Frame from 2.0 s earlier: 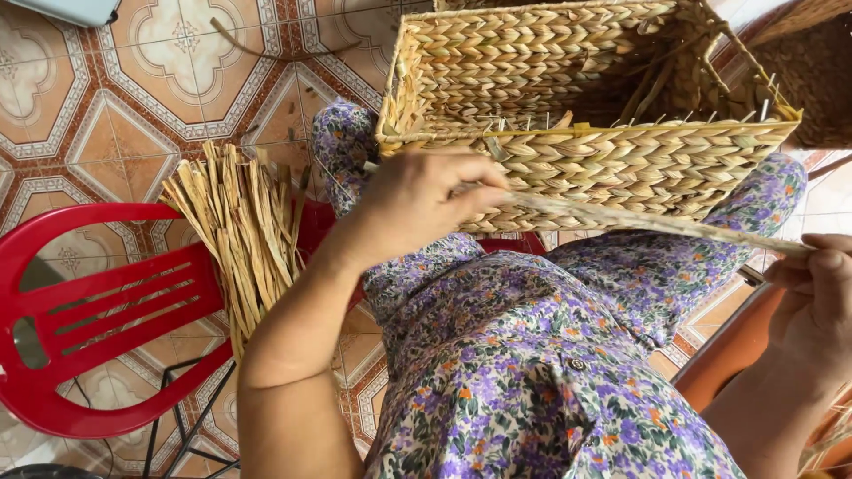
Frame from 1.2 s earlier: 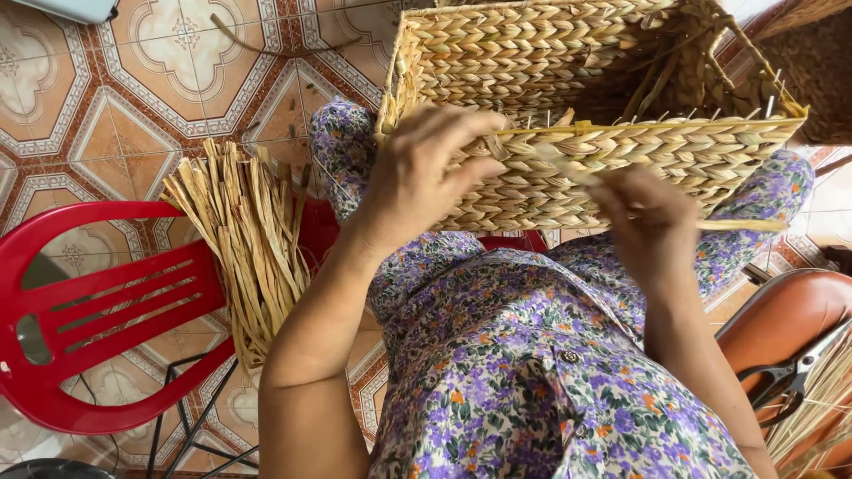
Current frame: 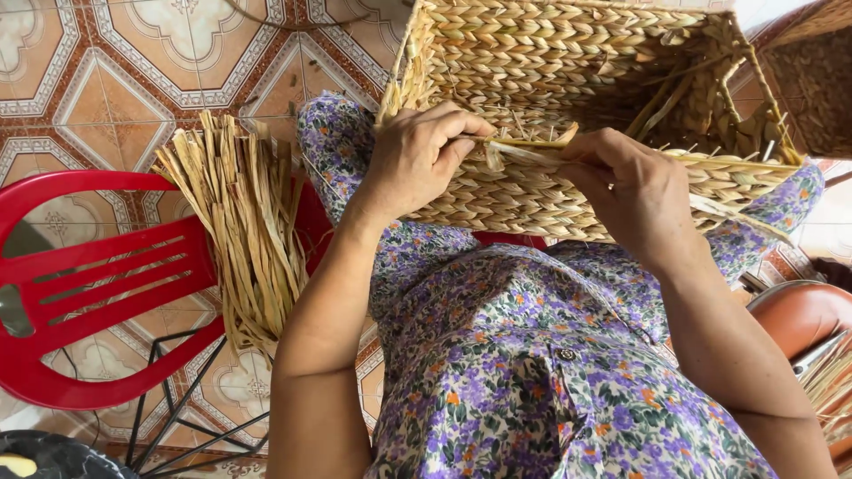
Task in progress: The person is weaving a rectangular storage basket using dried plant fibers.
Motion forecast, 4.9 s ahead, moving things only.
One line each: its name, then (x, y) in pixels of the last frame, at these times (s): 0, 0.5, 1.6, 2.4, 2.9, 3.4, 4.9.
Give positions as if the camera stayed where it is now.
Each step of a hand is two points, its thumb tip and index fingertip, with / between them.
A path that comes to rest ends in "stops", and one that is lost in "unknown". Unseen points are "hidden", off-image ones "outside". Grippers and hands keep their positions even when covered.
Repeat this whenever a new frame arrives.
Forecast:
rectangular woven basket: (580, 120) (574, 122) (586, 119) (597, 116) (589, 110) stops
single dried fiber strand: (639, 184) (633, 181) (640, 165) (514, 18) (516, 14) (506, 10) (512, 23)
left hand: (477, 143)/(482, 133) (488, 136)/(484, 134) (489, 123)/(482, 130) (506, 136)/(494, 136) (494, 114)/(483, 121) (499, 109)/(483, 111) (495, 139)/(481, 123)
right hand: (562, 170)/(575, 155) (551, 161)/(564, 152) (557, 157)/(569, 139) unknown

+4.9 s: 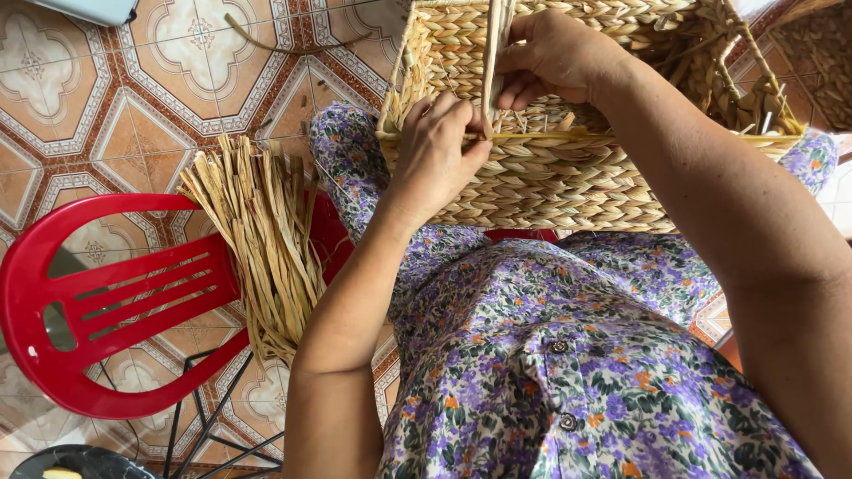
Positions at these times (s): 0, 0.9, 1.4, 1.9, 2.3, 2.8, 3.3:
single dried fiber strand: (497, 33) (496, 39) (494, 41) (494, 45) (479, 47) (476, 48) (487, 81)
left hand: (489, 149)/(473, 134) (485, 147)/(471, 132) (488, 144)/(474, 134) (494, 142)/(478, 129) (488, 129)/(475, 131) (482, 120)/(474, 126) (481, 128)/(463, 144)
right hand: (491, 56)/(487, 62) (487, 86)/(485, 90) (486, 91)/(484, 95) (486, 91)/(484, 99) (486, 117)/(483, 113) (519, 118)/(529, 112) (490, 157)/(496, 153)

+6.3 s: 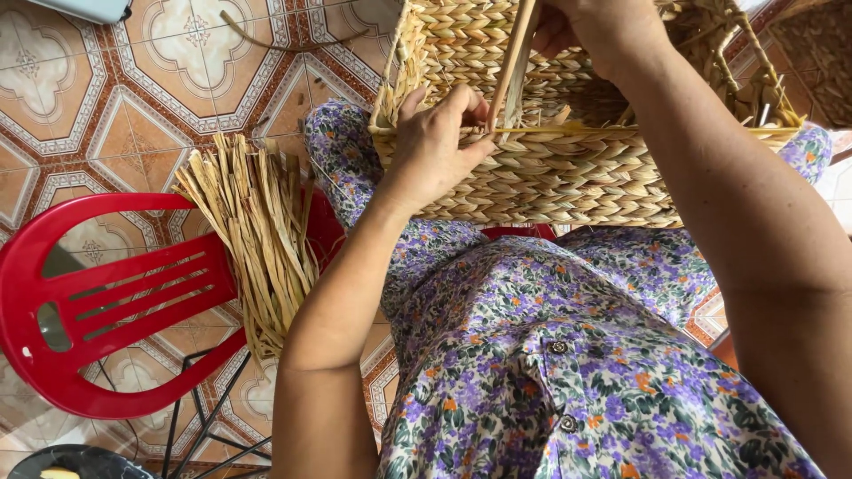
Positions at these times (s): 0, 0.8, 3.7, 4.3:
single dried fiber strand: (519, 47) (498, 130) (529, 47) (520, 67)
left hand: (495, 138)/(478, 115) (485, 114)/(475, 124) (505, 150)/(491, 116) (499, 123)/(492, 126)

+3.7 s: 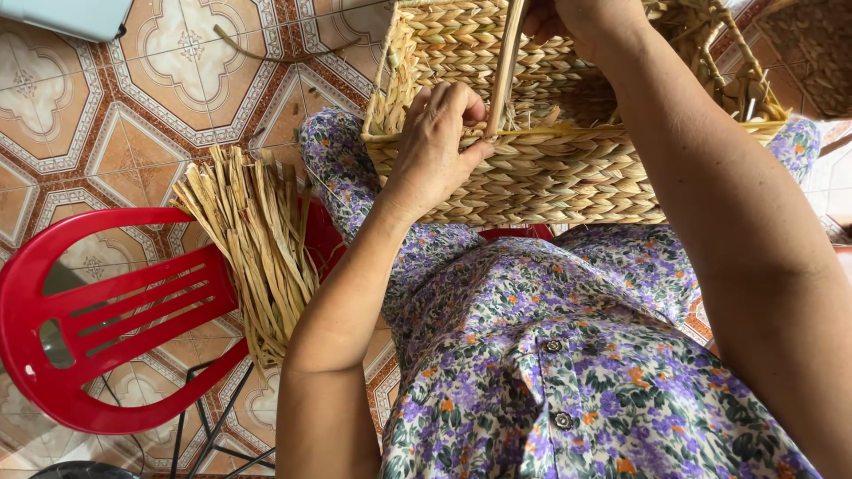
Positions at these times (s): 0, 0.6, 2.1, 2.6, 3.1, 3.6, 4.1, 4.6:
single dried fiber strand: (510, 47) (503, 67) (663, 221) (505, 44) (532, 55) (525, 61) (504, 76) (509, 129)
left hand: (492, 150)/(475, 116) (485, 123)/(478, 126) (482, 137)/(488, 135) (499, 122)/(486, 136) (516, 153)/(498, 145) (513, 154)/(486, 130) (493, 135)/(483, 140) (494, 123)/(484, 135)
right hand: outside (509, 130)/(512, 94) (657, 246)/(635, 223) unknown

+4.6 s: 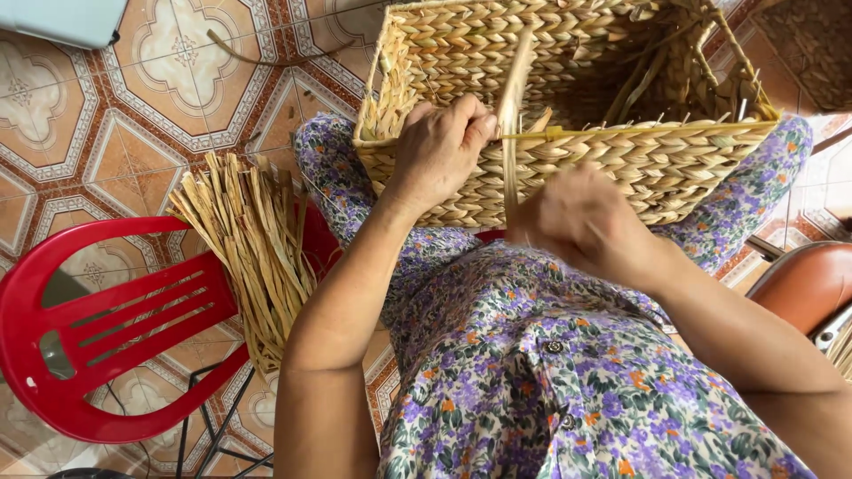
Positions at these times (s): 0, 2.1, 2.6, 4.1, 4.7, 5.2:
single dried fiber strand: (510, 126) (533, 61) (517, 64) (615, 228) (688, 227) (538, 51)
left hand: (494, 121)/(485, 134) (511, 157)/(496, 141) (511, 161)/(494, 128) (504, 126)/(491, 122) (503, 145)/(513, 140) (515, 123)/(509, 137)
right hand: (528, 241)/(537, 239) outside/(559, 12) (523, 14)/(519, 43) (567, 206)/(555, 197) (572, 186)/(564, 187) unknown

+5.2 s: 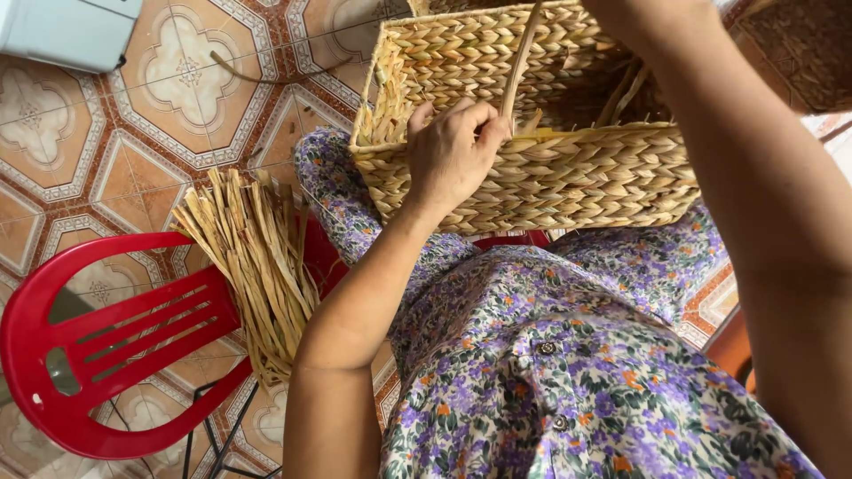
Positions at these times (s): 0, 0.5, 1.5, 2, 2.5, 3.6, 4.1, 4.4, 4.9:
single dried fiber strand: (524, 47) (531, 62) (519, 60) (516, 67) (513, 90) (661, 242) (535, 59) (542, 60) (534, 76)
left hand: (505, 119)/(501, 133) (519, 153)/(500, 145) (513, 152)/(492, 129) (510, 154)/(491, 117) (502, 128)/(501, 132) (502, 158)/(501, 145) (506, 145)/(507, 141) (523, 147)/(504, 140) (520, 157)/(504, 131)

